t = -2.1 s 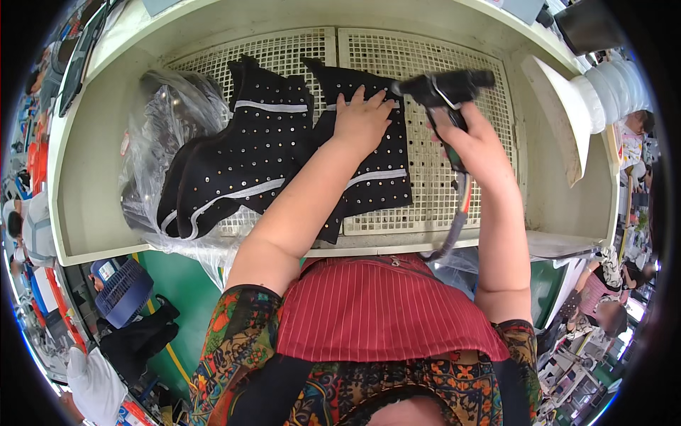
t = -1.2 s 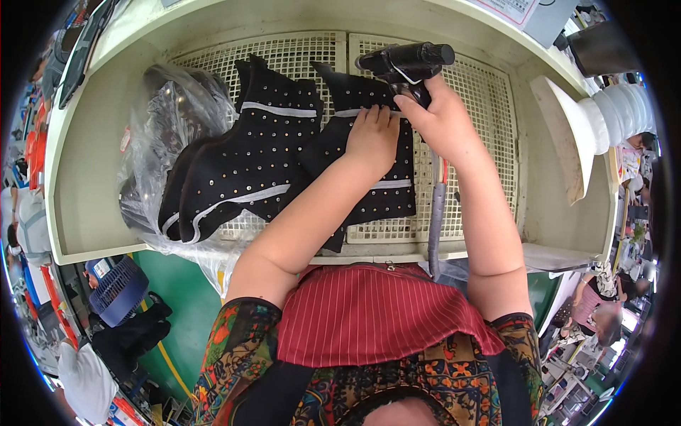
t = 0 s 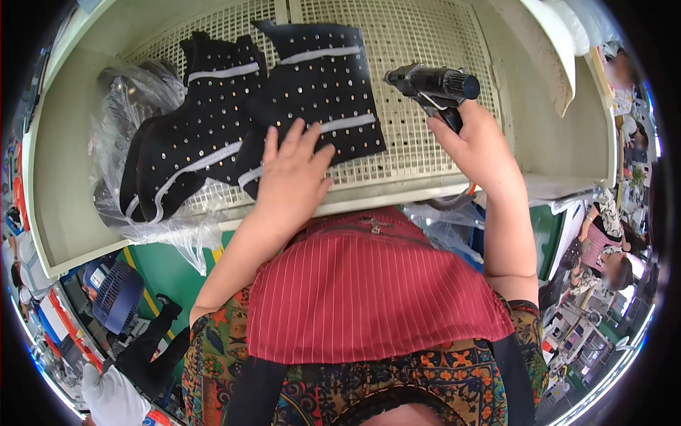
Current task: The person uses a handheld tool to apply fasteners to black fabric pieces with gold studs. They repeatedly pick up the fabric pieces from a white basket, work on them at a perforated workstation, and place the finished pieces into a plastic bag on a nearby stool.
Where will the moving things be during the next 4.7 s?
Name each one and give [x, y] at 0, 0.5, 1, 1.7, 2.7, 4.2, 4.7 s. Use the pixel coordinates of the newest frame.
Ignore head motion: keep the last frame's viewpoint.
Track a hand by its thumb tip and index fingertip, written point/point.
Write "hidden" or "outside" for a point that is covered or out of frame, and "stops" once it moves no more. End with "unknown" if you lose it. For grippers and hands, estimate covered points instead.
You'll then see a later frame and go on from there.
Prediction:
black spray gun: [433, 86] [443, 159] [388, 163] [455, 141] [467, 126] stops
studded boot upper with white tape: [317, 101] [317, 110] [307, 120] [314, 120] [342, 115] [407, 424] outside
left hand: [326, 180]/[330, 149] [279, 177]/[287, 147] [270, 167]/[285, 143] [274, 167]/[284, 143] [272, 127]/[274, 107] [468, 330]/[479, 331] [443, 360]/[447, 366]
right hand: [436, 122]/[444, 102] [448, 193]/[453, 165] [400, 198]/[397, 170] [457, 175]/[453, 152] [414, 149]/[342, 132] outside outside

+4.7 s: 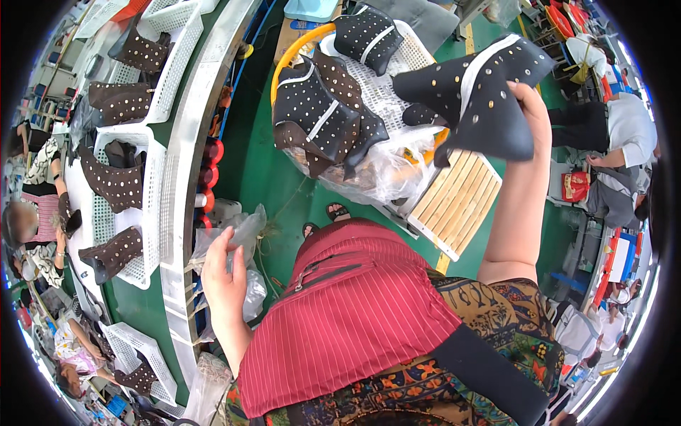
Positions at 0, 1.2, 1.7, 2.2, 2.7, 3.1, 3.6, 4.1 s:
studded boot upper with white tape: [481, 98] [372, 35] hidden hidden hidden hidden hidden hidden
left hand: [238, 251]/[228, 230] [248, 261]/[240, 251] [255, 343]/[260, 348] outside outside outside outside outside
right hand: [508, 85]/[499, 72] [384, 19]/[387, 26] [255, 72]/[252, 81] [236, 370]/[236, 369] outside outside [300, 416]/[295, 415] [256, 410]/[248, 414]

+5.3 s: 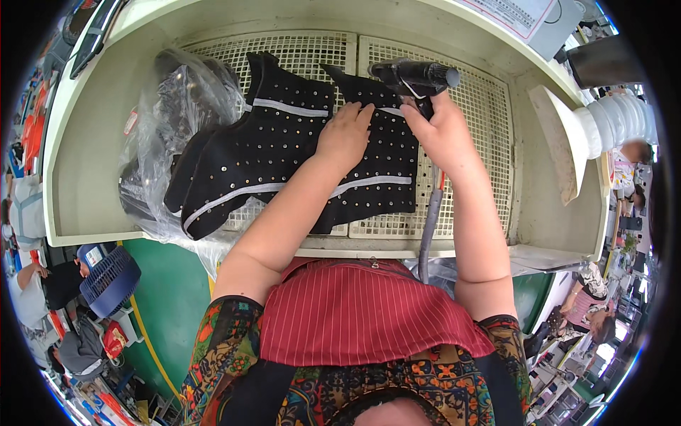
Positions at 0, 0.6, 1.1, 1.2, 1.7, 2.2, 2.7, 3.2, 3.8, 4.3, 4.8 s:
black spray gun: [415, 78] [481, 127] [470, 207] [468, 222] [442, 236] [439, 232] [486, 213] stops
studded boot upper with white tape: [372, 158] [379, 152] [374, 160] [371, 161] [359, 177] [360, 181] [376, 172] [406, 174] [453, 324] outside outside
left hand: [365, 132]/[368, 104] [360, 168]/[369, 137] [328, 225]/[339, 190] [320, 216]/[333, 186] [304, 197]/[330, 181] [307, 202]/[331, 185] [323, 200]/[325, 182] [362, 154]/[355, 145] [392, 296]/[398, 270] [437, 389]/[449, 376] [412, 397]/[417, 399]
right hand: [408, 108]/[414, 89] [473, 154]/[479, 136] [463, 235]/[472, 218] [461, 250]/[471, 233] [432, 268]/[439, 249] [431, 261]/[440, 243] [475, 233]/[475, 226] [439, 253]/[444, 244] [444, 256]/[444, 242] [443, 418]/[454, 420] outside

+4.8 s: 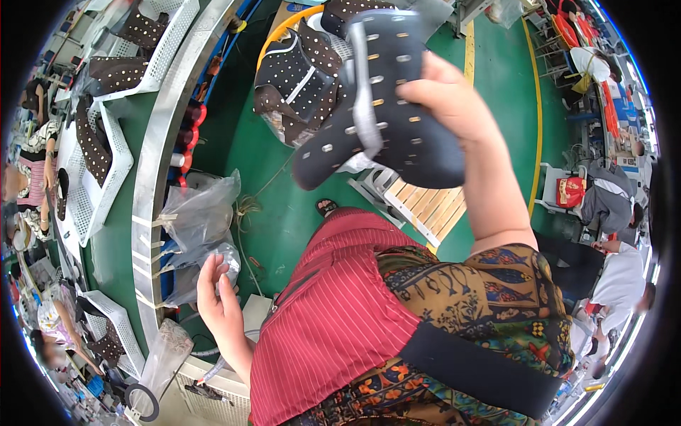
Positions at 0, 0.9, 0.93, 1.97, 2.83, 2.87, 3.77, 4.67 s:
studded boot upper with white tape: [381, 106] [431, 162] [426, 159] [408, 108] [421, 91] [415, 91] [426, 73] [426, 73]
left hand: [223, 278]/[211, 256] [253, 237]/[252, 223] [253, 240]/[252, 226] [262, 239]/[259, 228] [271, 243]/[267, 231] [272, 242]/[269, 230] [236, 356]/[230, 354] [212, 349]/[208, 348]
right hand: [403, 89]/[380, 67] [476, 144]/[464, 133] [468, 140]/[457, 131] [426, 97]/[429, 91] [431, 70]/[427, 71] [428, 70]/[424, 69] [213, 284]/[211, 285] [113, 230]/[107, 227]

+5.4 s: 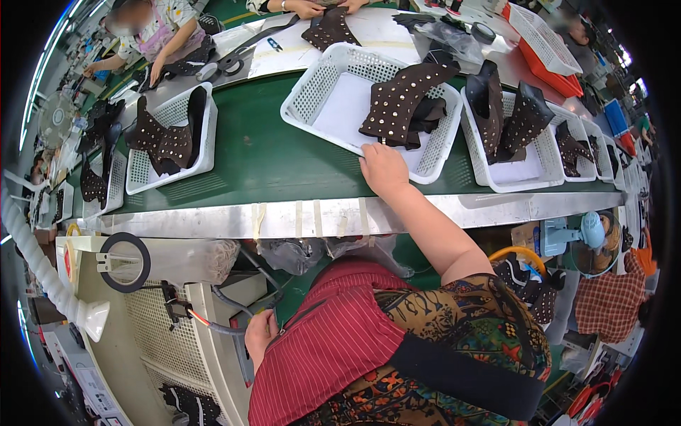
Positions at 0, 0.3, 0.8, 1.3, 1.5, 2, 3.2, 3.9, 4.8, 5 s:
brown studded boot upper: [162, 142] [162, 142] [162, 142] [162, 142] [162, 142] [162, 142] [127, 189] [147, 358] [147, 382] [148, 392]
left hand: [273, 318]/[271, 312] [269, 319]/[267, 316] [216, 371]/[207, 369] [187, 390]/[179, 391] [185, 382]/[177, 391] [183, 392]/[173, 396] [156, 343]/[134, 330] [175, 410]/[130, 385] [137, 416]/[132, 412] [132, 421]/[125, 416]
right hand: [363, 161]/[368, 153] [363, 159]/[366, 148] [315, 179]/[315, 170] [216, 323]/[209, 320] [207, 345]/[204, 341] [201, 188]/[205, 177] [129, 132]/[124, 107] [139, 382]/[140, 377] [176, 311]/[167, 299] [193, 303]/[182, 289]

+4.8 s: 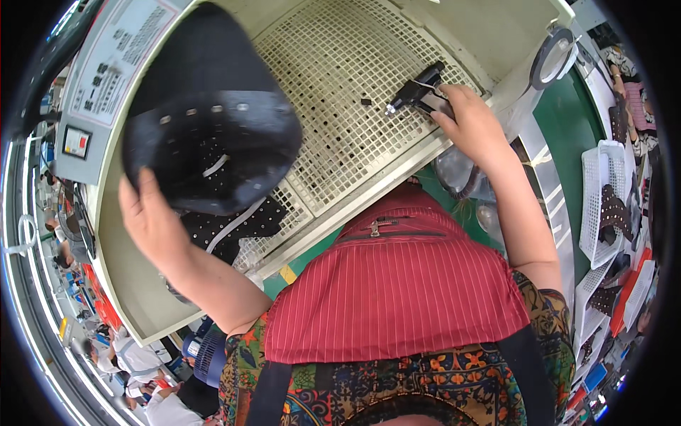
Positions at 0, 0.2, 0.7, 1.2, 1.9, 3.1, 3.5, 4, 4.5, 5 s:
black spray gun: [417, 91] [413, 92] [410, 94] [428, 74] [415, 72] [481, 84] [481, 84] [481, 84] hidden hidden
brown studded boot upper: [211, 122] [191, 136] [308, 101] [322, 105] [323, 106] [386, 131] [603, 215] [620, 67] hidden hidden
white plastic basket: [558, 46] [558, 46] [558, 46] [558, 46] [558, 46] [558, 46] [558, 46] [558, 46] [558, 46] outside
left hand: [143, 169]/[138, 153] [121, 172]/[114, 152] [269, 81]/[269, 71] [283, 91]/[283, 80] [282, 90]/[283, 75] [301, 121]/[308, 92] [531, 166]/[544, 121] [556, 121]/[575, 65] [569, 44]/[578, 18] [572, 54]/[570, 32]
right hand: [440, 112]/[444, 90] [428, 120]/[436, 98] [422, 118]/[424, 105] [435, 100]/[425, 94] [420, 102]/[420, 79] [482, 153]/[458, 134] [554, 241]/[560, 206] [612, 86]/[609, 73] [562, 53]/[560, 62] [510, 42]/[508, 40]

